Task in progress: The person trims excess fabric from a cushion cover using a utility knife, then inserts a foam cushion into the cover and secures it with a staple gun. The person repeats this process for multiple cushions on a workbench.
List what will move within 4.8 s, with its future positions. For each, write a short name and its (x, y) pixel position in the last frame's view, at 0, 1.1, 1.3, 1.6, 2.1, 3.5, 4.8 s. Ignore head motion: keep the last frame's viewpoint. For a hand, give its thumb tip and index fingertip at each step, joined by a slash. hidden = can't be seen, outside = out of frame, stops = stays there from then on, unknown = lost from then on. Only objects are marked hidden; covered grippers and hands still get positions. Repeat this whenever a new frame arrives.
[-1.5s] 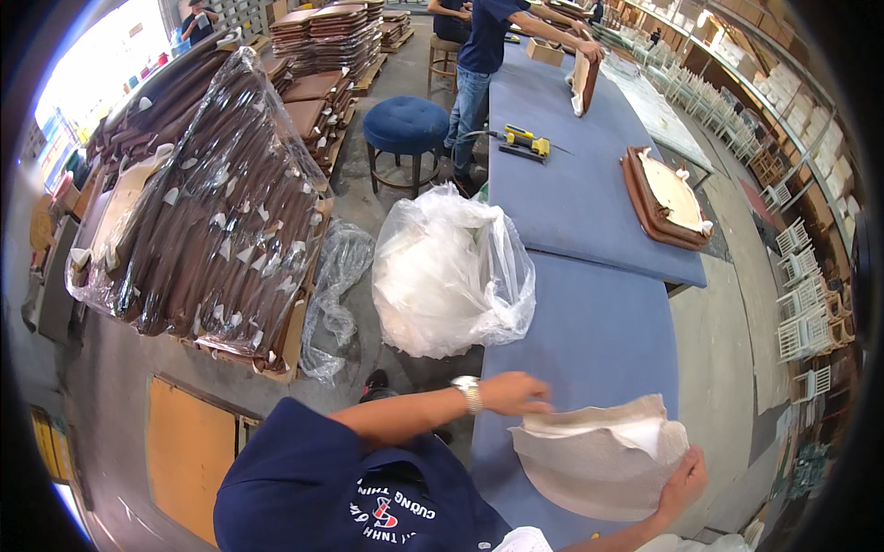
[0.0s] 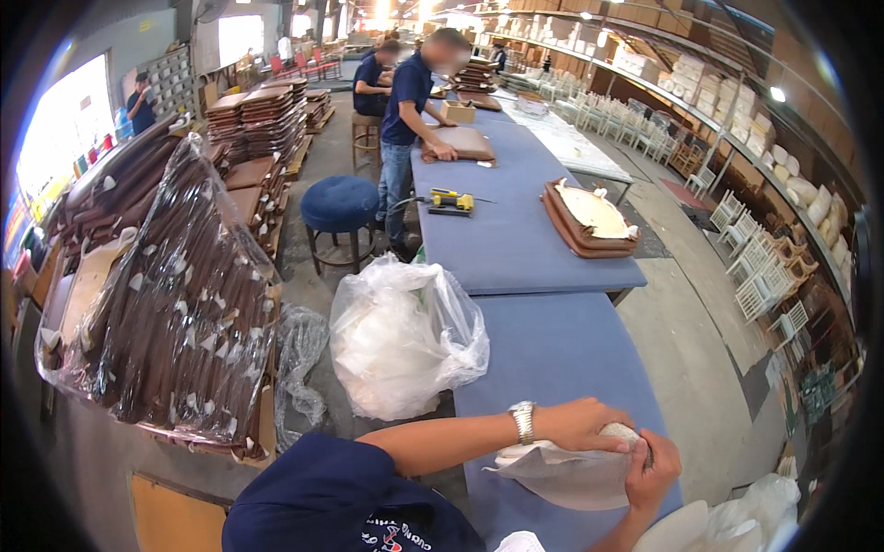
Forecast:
beige fabric-covered cushion: (573, 466) (582, 455) (581, 458) (565, 472) (562, 481) (570, 456) (590, 481)
left hand: (623, 451)/(630, 429) (562, 482)/(569, 450) (630, 457)/(603, 444) (594, 451)/(584, 446) (589, 466)/(582, 461) (632, 412)/(633, 424) (645, 447)/(649, 434)
right hand: (640, 444)/(645, 438) (584, 491)/(563, 477) (575, 491)/(555, 481) (603, 478)/(593, 471) (640, 438)/(640, 439) (639, 438)/(635, 438) (642, 453)/(641, 450)

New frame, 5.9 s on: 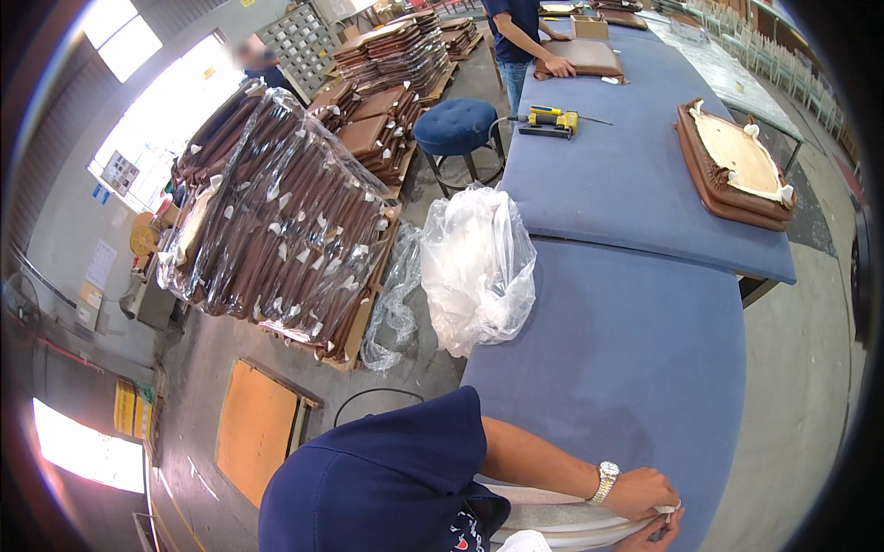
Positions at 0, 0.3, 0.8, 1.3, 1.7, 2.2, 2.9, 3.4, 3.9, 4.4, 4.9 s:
beige fabric-covered cushion: (564, 516) (557, 520) (572, 517) (585, 524) (603, 518) (601, 516) (603, 519) (591, 511) (568, 490) (559, 493) (553, 496)
left hand: (656, 514)/(659, 508) (652, 515)/(657, 511) (659, 502)/(668, 498) (651, 495)/(664, 492) (657, 493)/(677, 501) (687, 500)/(656, 507) (676, 500)/(680, 507) (666, 495)/(679, 498) (678, 473)/(691, 473) (696, 469)/(705, 470) (695, 470)/(705, 470)
right hand: (668, 513)/(676, 511) (665, 516)/(670, 513) (666, 512)/(674, 506) (671, 512)/(671, 508) (676, 513)/(668, 511) (671, 514)/(661, 518) (662, 523)/(650, 518) (659, 507)/(655, 510) outside (469, 521)/(484, 519) (477, 545)/(482, 539)

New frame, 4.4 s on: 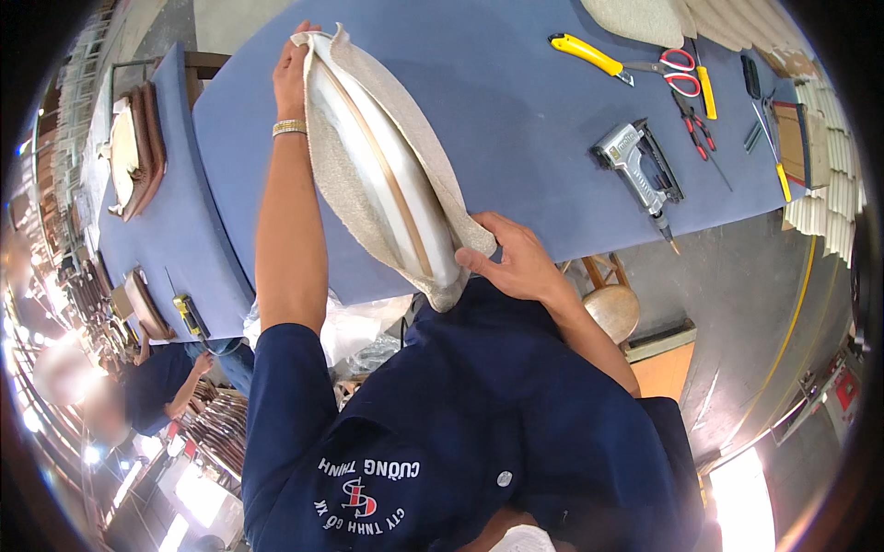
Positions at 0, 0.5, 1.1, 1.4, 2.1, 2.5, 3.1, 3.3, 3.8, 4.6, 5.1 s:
beige fabric-covered cushion: (387, 168) (400, 168) (431, 150) (448, 127) (402, 332) (329, 287) (301, 184) (339, 148) (399, 203) (375, 224) (376, 219)
left hand: (306, 40)/(312, 23) (311, 37)/(315, 21) (320, 23)/(312, 13) (430, 181)/(414, 139) (401, 364)/(334, 342) (292, 299)/(263, 270) (270, 197)/(237, 163) (373, 199)/(340, 173) (367, 272)/(325, 230) (327, 261)/(308, 234) (326, 265)/(307, 237)
right hand: (462, 248)/(470, 222) (502, 214)/(501, 207) (468, 298)/(472, 222) (480, 229)/(486, 173) (497, 298)/(423, 167) (313, 259)/(281, 215) (276, 42)/(264, 32) (298, 0)/(284, 4) (589, 23)/(538, 19) (377, 179)/(415, 172) (366, 205)/(389, 193)

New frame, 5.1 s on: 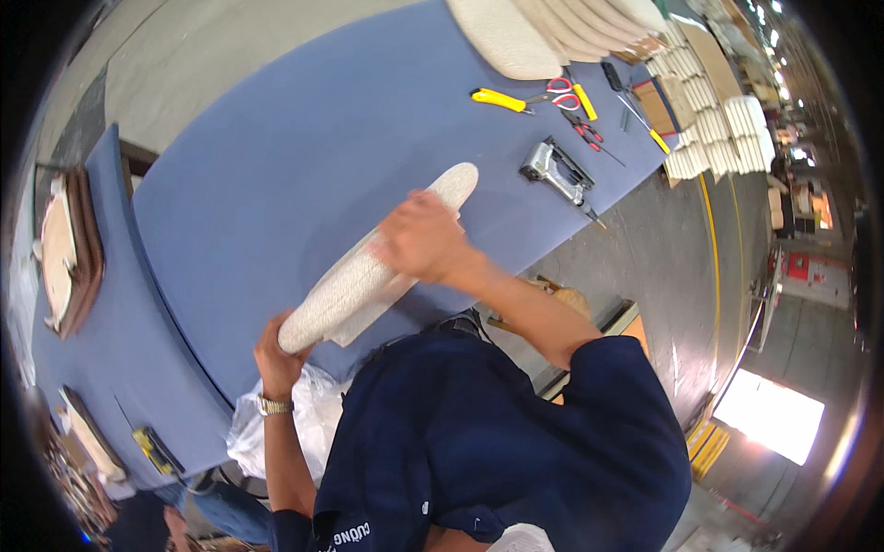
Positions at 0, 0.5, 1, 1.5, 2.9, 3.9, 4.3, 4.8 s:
beige fabric-covered cushion: (370, 269) (392, 230) (447, 244) (456, 245) (344, 366) (372, 272) (360, 229) (396, 263)
left hand: (318, 338)/(291, 312) (317, 324)/(283, 301) (344, 144)/(348, 137) (350, 179)/(363, 157) (271, 303)/(275, 282) (235, 248)/(54, 255) (279, 364)/(287, 347) (277, 317)/(273, 312)
right hand: (371, 248)/(384, 237) (491, 119)/(463, 142) (389, 144)/(431, 152) (493, 204)/(495, 159) (313, 322)/(280, 264) (401, 230)/(383, 233) (405, 165)/(373, 160) (388, 136)/(368, 137)

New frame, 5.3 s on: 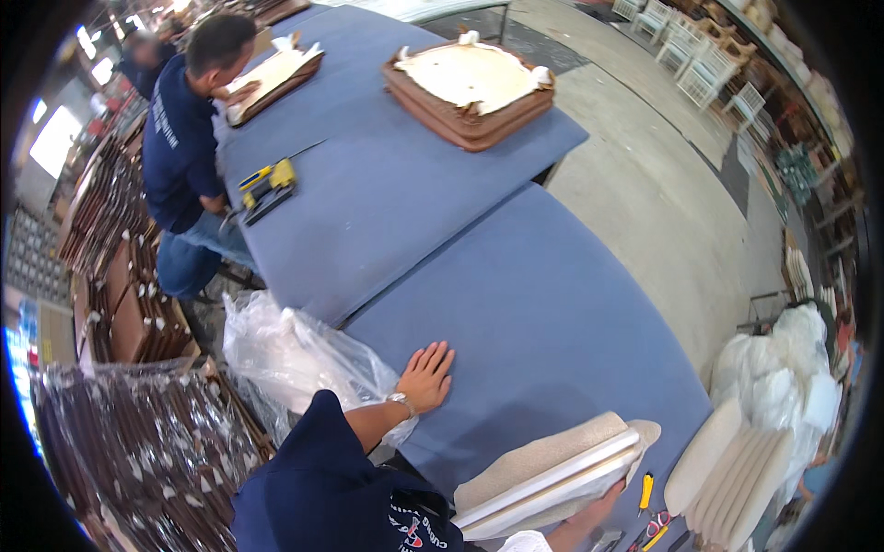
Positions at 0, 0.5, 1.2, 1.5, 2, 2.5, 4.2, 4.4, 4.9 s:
beige fabric-covered cushion: (552, 476) (584, 455) (577, 474) (543, 497) (534, 482) (528, 487) (569, 504) stops
left hand: (447, 380)/(449, 353) (449, 386)/(454, 358) (565, 472)/(566, 453) (537, 514)/(542, 489) (544, 510)/(549, 485) (612, 480)/(614, 455) (654, 467)/(643, 469) (655, 461)/(641, 466) (656, 453)/(642, 461)
right hand: (625, 469)/(615, 454) (613, 439)/(601, 429) (627, 456)/(616, 443) (594, 487)/(584, 477) (600, 488)/(591, 477) (597, 486)/(591, 475) (645, 478)/(649, 473) (646, 474)/(648, 470) (646, 467)/(649, 463)

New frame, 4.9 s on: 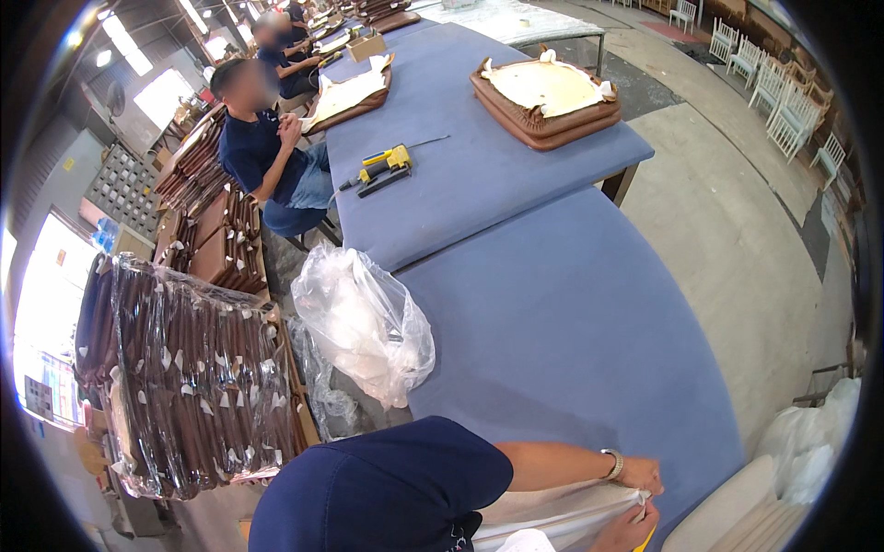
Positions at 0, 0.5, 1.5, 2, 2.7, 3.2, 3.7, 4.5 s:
beige fabric-covered cushion: (555, 515) (546, 512) (560, 497) (541, 473) (546, 416) stops
left hand: (660, 493)/(643, 499) (646, 471)/(644, 476) outside outside outside (376, 380)/(380, 379) outside outside
right hand: (642, 503)/(648, 502) (597, 521)/(601, 520) (539, 529)/(564, 538) (527, 511)/(533, 505) (426, 487)/(433, 485) (320, 494)/(325, 489) (289, 505)/(296, 503) (351, 522)/(352, 517)

